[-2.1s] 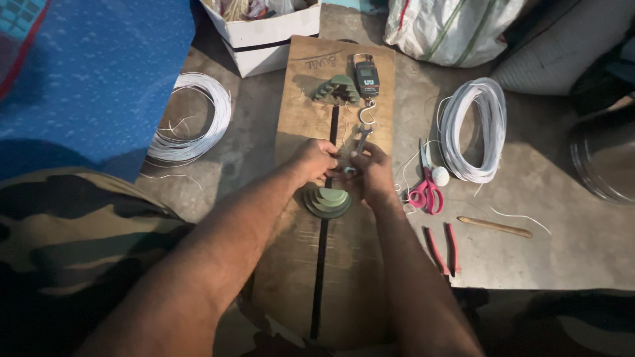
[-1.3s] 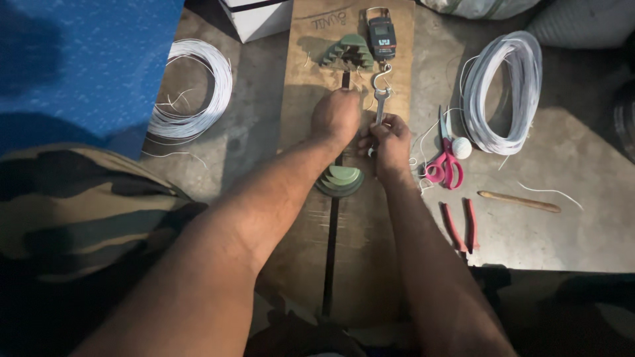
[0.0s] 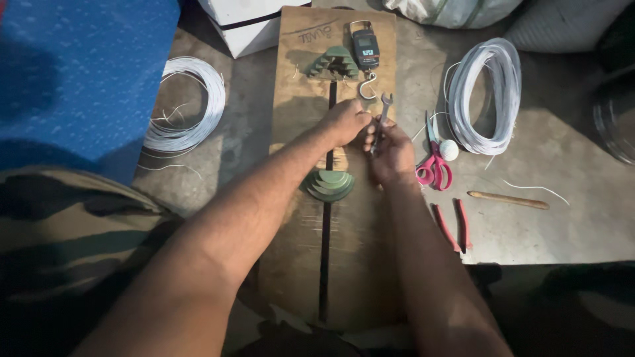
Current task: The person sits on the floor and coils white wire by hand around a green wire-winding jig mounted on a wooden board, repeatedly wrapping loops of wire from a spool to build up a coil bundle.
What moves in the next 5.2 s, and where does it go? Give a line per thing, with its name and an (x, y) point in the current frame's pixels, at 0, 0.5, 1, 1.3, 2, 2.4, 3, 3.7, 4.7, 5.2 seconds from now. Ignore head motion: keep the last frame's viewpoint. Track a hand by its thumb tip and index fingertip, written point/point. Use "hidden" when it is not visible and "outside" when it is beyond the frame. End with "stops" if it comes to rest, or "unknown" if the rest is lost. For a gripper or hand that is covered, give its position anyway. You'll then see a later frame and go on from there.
small steel wrench: (381, 121) (428, 125) (413, 134) (406, 138) stops
black digital hanging scale: (365, 49) (365, 49) (365, 49) (365, 49) (365, 49) (365, 49) (365, 49) (365, 49) (425, 87) (421, 85)
round coil of white wire: (180, 105) (180, 105) (180, 105) (180, 105) (182, 107) (203, 114) (231, 119) (224, 119) stops
strand of white wire: hidden hidden hidden hidden hidden hidden (185, 152) (296, 98) (311, 86) (308, 77)
left hand: (369, 115)/(362, 118) (382, 142)/(388, 139) (370, 142)/(372, 138) (371, 141)/(371, 137) (227, 133)/(204, 115) (246, 131)/(243, 125) (203, 166)/(205, 172) (282, 7)/(299, 12) (330, 118)/(340, 124) (326, 104)/(338, 109)
right hand: (384, 125)/(377, 119) (430, 121)/(428, 125) (417, 139)/(414, 137) (407, 145)/(403, 142) (300, 146)/(312, 147) (303, 149)/(314, 150) (303, 144)/(317, 145) (292, 116)/(290, 119) (421, 87)/(429, 96) (387, 80)/(382, 82)

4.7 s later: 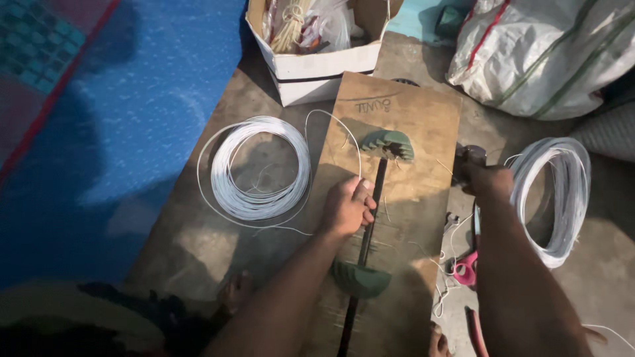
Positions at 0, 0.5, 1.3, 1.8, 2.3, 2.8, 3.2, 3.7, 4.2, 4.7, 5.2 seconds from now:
strand of white wire: (352, 144) (351, 134) (430, 127) (395, 139) (364, 164) (385, 150) (357, 159) (296, 218) (383, 158) (350, 127) (321, 172)
left hand: (366, 181)/(375, 188) (364, 164)/(376, 172) (307, 152)/(302, 167) (337, 207)/(341, 219) (338, 209)/(346, 215) (309, 189)/(318, 183) (293, 197)/(293, 199) (292, 196)/(294, 197) (300, 186)/(302, 179) (311, 195)/(308, 189) (313, 193)/(309, 185)
right hand: (466, 161)/(473, 171) (435, 155)/(429, 155) (425, 189)/(415, 192) (388, 220)/(382, 220) (381, 226)/(374, 226) (391, 206)/(389, 214) (367, 210)/(373, 219) (336, 286)/(339, 277) (421, 237)/(425, 240) (428, 137)/(430, 140) (350, 170)/(354, 170)

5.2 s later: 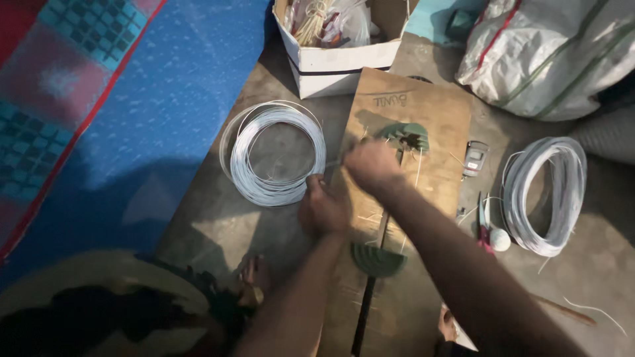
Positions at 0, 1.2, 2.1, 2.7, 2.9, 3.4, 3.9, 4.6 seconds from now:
strand of white wire: (332, 164) (323, 178) (280, 269) (317, 257) (340, 230) (357, 199) (405, 125) (356, 177)
left hand: (325, 184)/(321, 176) (224, 232)/(247, 205) (289, 221)/(280, 191) (320, 216)/(346, 195) (300, 211)/(345, 188) (363, 119)/(348, 132) (349, 168)/(341, 170) (360, 142)/(362, 139)
right hand: (359, 163)/(363, 163) (344, 226)/(343, 215) (320, 343)/(319, 312) (338, 318)/(332, 304) (346, 310)/(340, 314) (373, 297)/(373, 291) (454, 181)/(461, 184) (367, 208)/(361, 197)

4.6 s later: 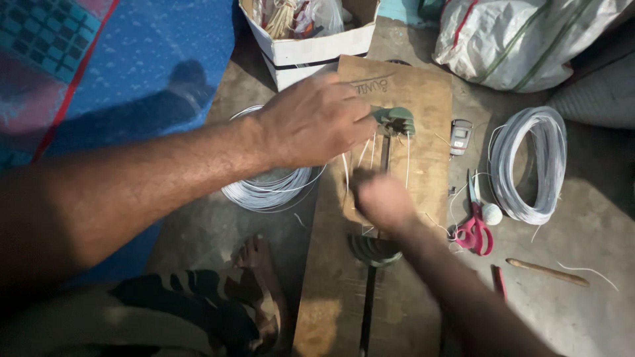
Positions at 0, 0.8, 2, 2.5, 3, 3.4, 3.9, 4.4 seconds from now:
strand of white wire: (346, 169) (391, 179) (339, 212) (380, 82) (325, 170) (410, 151) (369, 97) (326, 189)
left hand: (347, 133)/(349, 130) (350, 142)/(336, 171) (347, 103)/(339, 116) (324, 149)/(320, 152) (341, 102)/(340, 93) (343, 120)/(325, 152) (305, 130)/(306, 128) (327, 94)/(326, 90)
right hand: (360, 198)/(353, 187) (417, 253)/(416, 259) (389, 297)/(393, 284) (419, 117)/(424, 123) (348, 238)/(342, 227) (428, 254)/(428, 260) (401, 105)/(402, 109) (347, 269)/(343, 259)

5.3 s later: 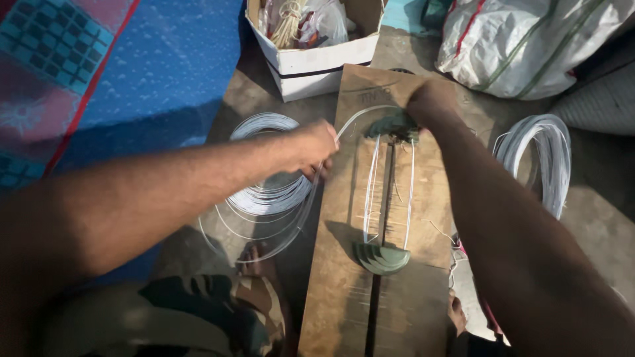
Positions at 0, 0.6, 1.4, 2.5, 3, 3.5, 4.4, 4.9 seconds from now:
strand of white wire: (367, 110) (341, 212) (349, 103) (388, 122) (334, 139) (379, 198) (343, 118) (390, 173)
left hand: (341, 149)/(340, 154) (344, 128)/(342, 124) (330, 120)/(328, 116) (325, 150)/(328, 151) (334, 91)/(332, 85) (360, 143)/(341, 165) (332, 74)/(329, 72) (358, 102)/(342, 131)
right hand: (407, 105)/(406, 112) (363, 300)/(366, 288) (369, 114)/(383, 105) (435, 121)/(443, 122) (348, 181)/(349, 179) (388, 278)/(392, 283) (365, 141)/(364, 137) (413, 285)/(417, 280)

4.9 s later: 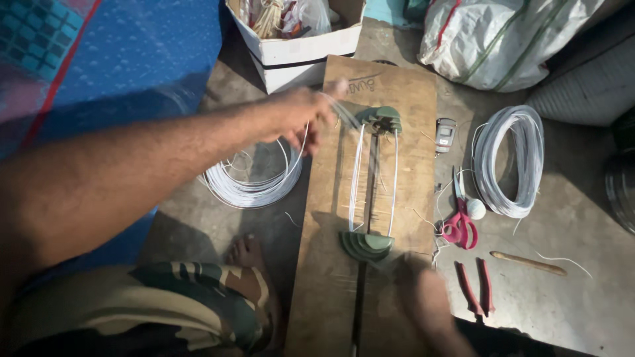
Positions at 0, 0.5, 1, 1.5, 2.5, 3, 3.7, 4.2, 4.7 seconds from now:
strand of white wire: (375, 164) (368, 84) (330, 177) (385, 147) (320, 182) (392, 84) (315, 158) (394, 125) (333, 101)
left hand: (343, 93)/(328, 123) (319, 106)/(318, 106) (332, 130)/(330, 130) (331, 154)/(310, 161) (343, 64)/(332, 61) (326, 144)/(318, 140) (333, 63)/(330, 49) (350, 149)/(332, 164) (310, 85)/(310, 79)
right hand: (399, 273)/(402, 267) (396, 102)/(395, 112) (336, 229)/(340, 223) (420, 220)/(421, 230) (351, 300)/(347, 279) (430, 135)/(439, 140) (351, 265)/(358, 264) (432, 199)/(435, 207) (364, 108)/(373, 102)

